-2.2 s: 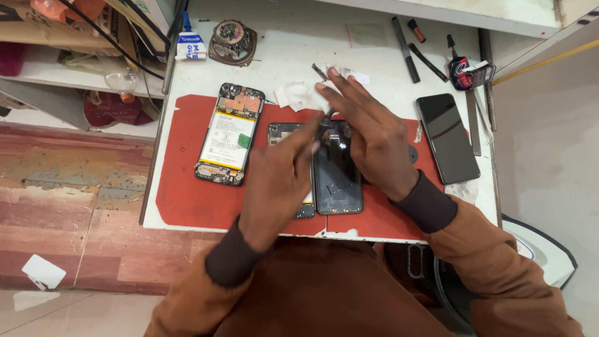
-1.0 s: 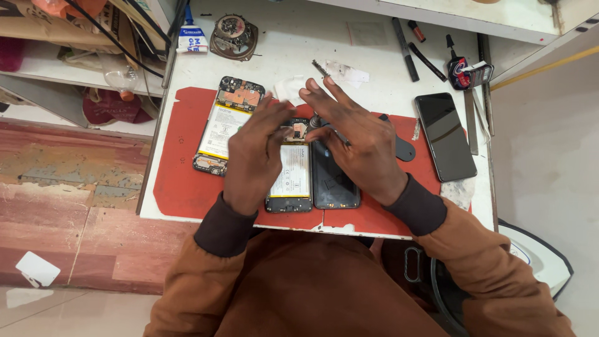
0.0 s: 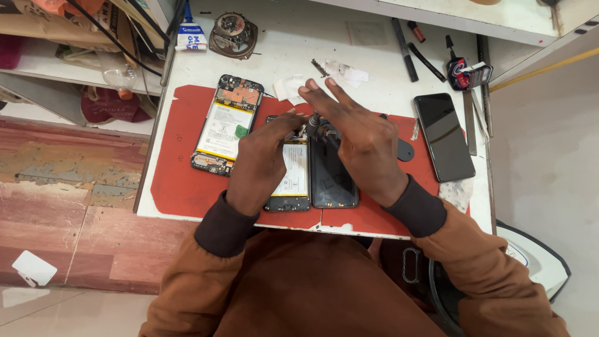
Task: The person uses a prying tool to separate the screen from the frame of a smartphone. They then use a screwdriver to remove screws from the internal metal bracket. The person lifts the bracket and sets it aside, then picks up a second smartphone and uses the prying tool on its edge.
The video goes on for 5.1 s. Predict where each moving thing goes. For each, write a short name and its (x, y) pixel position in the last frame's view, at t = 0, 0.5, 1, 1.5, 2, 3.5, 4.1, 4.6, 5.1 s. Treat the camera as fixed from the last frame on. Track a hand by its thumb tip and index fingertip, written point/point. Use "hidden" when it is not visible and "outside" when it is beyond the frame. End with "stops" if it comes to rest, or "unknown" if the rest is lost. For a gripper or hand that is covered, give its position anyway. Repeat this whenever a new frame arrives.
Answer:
silver precision screwdriver: (314, 122) (320, 116) (320, 115) (322, 113) (356, 104) (288, 109) (278, 124) (281, 126) (285, 120)
left hand: (281, 138)/(303, 118) (281, 140)/(306, 119) (296, 135)/(304, 123) (300, 136)/(305, 123) (262, 124)/(281, 104) (263, 124)/(273, 118) (253, 122)/(262, 111) (254, 117)/(245, 77) (275, 126)/(272, 93)
right hand: (341, 121)/(306, 90) (335, 122)/(320, 82) (337, 122)/(320, 80) (316, 125)/(319, 77) (366, 96)/(351, 94) (284, 121)/(278, 78) (295, 122)/(263, 101) (303, 118)/(264, 96) (316, 117)/(269, 90)

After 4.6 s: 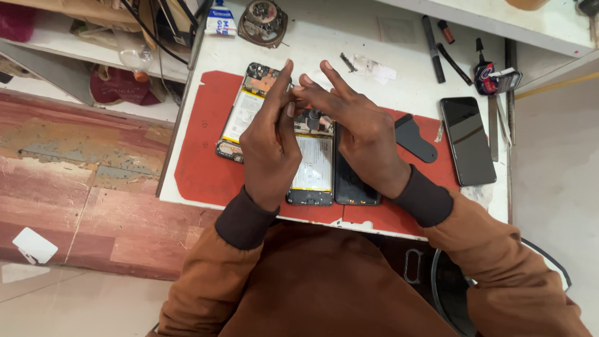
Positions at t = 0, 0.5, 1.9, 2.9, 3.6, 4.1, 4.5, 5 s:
silver precision screwdriver: (314, 117) (317, 111) (321, 110) (314, 114) (320, 103) (321, 104) (314, 109) (315, 114)
left hand: (286, 106)/(284, 63) (306, 117)/(306, 82) (281, 108)/(265, 125) (302, 120)/(305, 98) (291, 115)/(311, 98) (296, 115)/(311, 98) (299, 117)/(308, 102) (299, 114)/(316, 100)
right hand: (334, 110)/(301, 84) (348, 110)/(307, 79) (343, 110)/(316, 74) (343, 114)/(305, 80) (331, 110)/(313, 69) (351, 107)/(320, 63) (337, 112)/(306, 74) (337, 109)/(305, 80)

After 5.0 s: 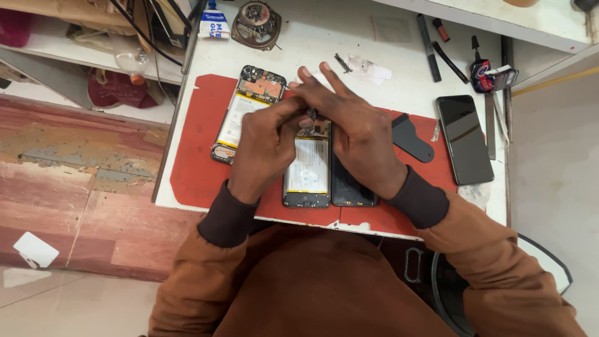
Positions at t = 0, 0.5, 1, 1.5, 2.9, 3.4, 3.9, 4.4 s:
silver precision screwdriver: (310, 115) (311, 113) (316, 107) (321, 110) (311, 113) (317, 112) (346, 93) (369, 92)
left hand: (294, 116)/(310, 101) (320, 118)/(314, 109) (290, 131)/(283, 111) (289, 129)/(293, 95) (288, 146)/(291, 133) (301, 149)/(298, 130) (306, 148)/(302, 127) (271, 132)/(270, 114)
right hand: (331, 110)/(298, 82) (332, 110)/(298, 85) (341, 109)/(305, 74) (363, 106)/(321, 69) (334, 106)/(305, 77) (337, 115)/(317, 72) (345, 99)/(345, 63) (370, 91)/(357, 93)

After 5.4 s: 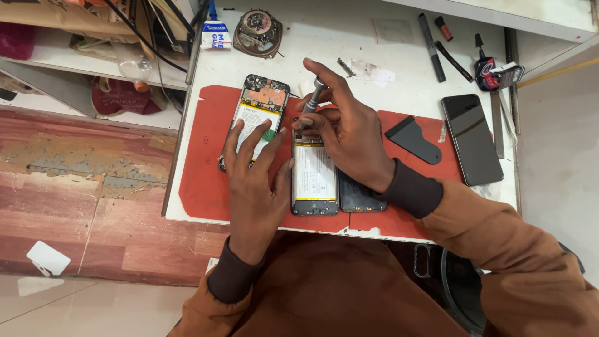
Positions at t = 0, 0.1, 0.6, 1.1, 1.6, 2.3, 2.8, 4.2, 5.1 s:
silver precision screwdriver: (312, 105) (312, 104) (308, 107) (296, 119) (291, 120) (298, 113) (293, 122) (297, 115) (302, 104)
left hand: (289, 163)/(284, 133) (290, 163)/(286, 132) (287, 162)/(285, 134) (286, 161)/(283, 131) (263, 137)/(278, 102) (264, 136)/(283, 103) (265, 138)/(285, 111) (283, 127)/(287, 114) (279, 124)/(282, 114)
right hand: (308, 114)/(311, 63) (308, 113)/(310, 64) (311, 113)/(307, 67) (287, 136)/(285, 94) (309, 126)/(278, 101) (309, 120)/(286, 86) (314, 111)/(280, 90) (316, 122)/(287, 83) (302, 113)/(300, 62)

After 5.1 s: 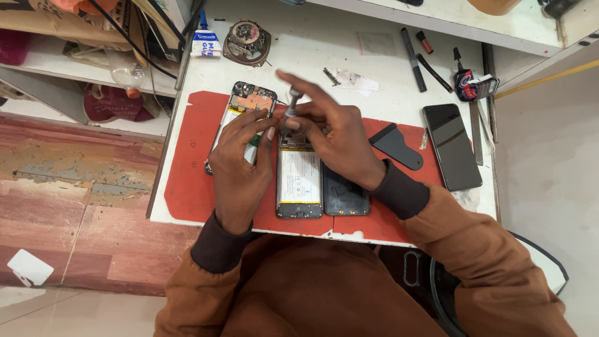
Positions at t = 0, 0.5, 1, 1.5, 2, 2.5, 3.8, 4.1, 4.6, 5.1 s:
silver precision screwdriver: (290, 111) (376, 113) (400, 133) (408, 135) (422, 135) (418, 136) (410, 142) (408, 142) (409, 142) (397, 161)
left hand: (268, 131)/(272, 121) (292, 151)/(295, 142) (292, 155)/(297, 149) (303, 153)/(305, 151) (333, 176)/(345, 169) (317, 143)/(311, 148) (339, 163)/(338, 151) (331, 153)/(342, 144) (310, 153)/(314, 145) (318, 154)/(314, 146)
right hand: (290, 120)/(287, 71) (383, 113)/(369, 109) (410, 129)/(396, 130) (422, 129)/(405, 127) (438, 128)/(418, 120) (433, 129)/(413, 120) (420, 132)/(399, 130) (418, 133)/(398, 130) (417, 133)/(399, 130) (375, 168)/(379, 165)

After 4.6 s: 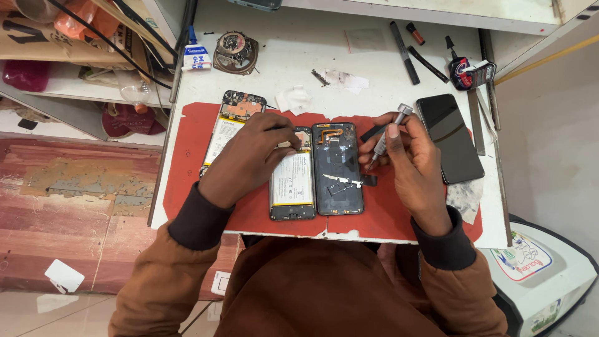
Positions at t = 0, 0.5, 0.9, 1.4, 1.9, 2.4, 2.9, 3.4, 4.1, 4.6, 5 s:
silver precision screwdriver: (387, 137) (380, 156) (372, 168) (365, 166) (385, 147) (396, 135) (396, 134) (393, 135) (389, 137) stops
left hand: (291, 154)/(295, 146) (299, 155)/(296, 147) (297, 156)/(295, 148) (296, 154)/(294, 146) (296, 155)/(296, 146) (291, 152)/(292, 146) (285, 151)/(291, 144) (274, 146)/(274, 140) (278, 158)/(275, 150) (266, 154)/(272, 140) (270, 156)/(272, 146)
right hand: (392, 127)/(377, 125) (357, 165)/(363, 161) (352, 182)/(355, 172) (345, 173)/(352, 165) (366, 145)/(370, 146) (384, 131)/(385, 128) (385, 132)/(387, 129) (382, 134)/(384, 128) (376, 138)/(383, 131) stops

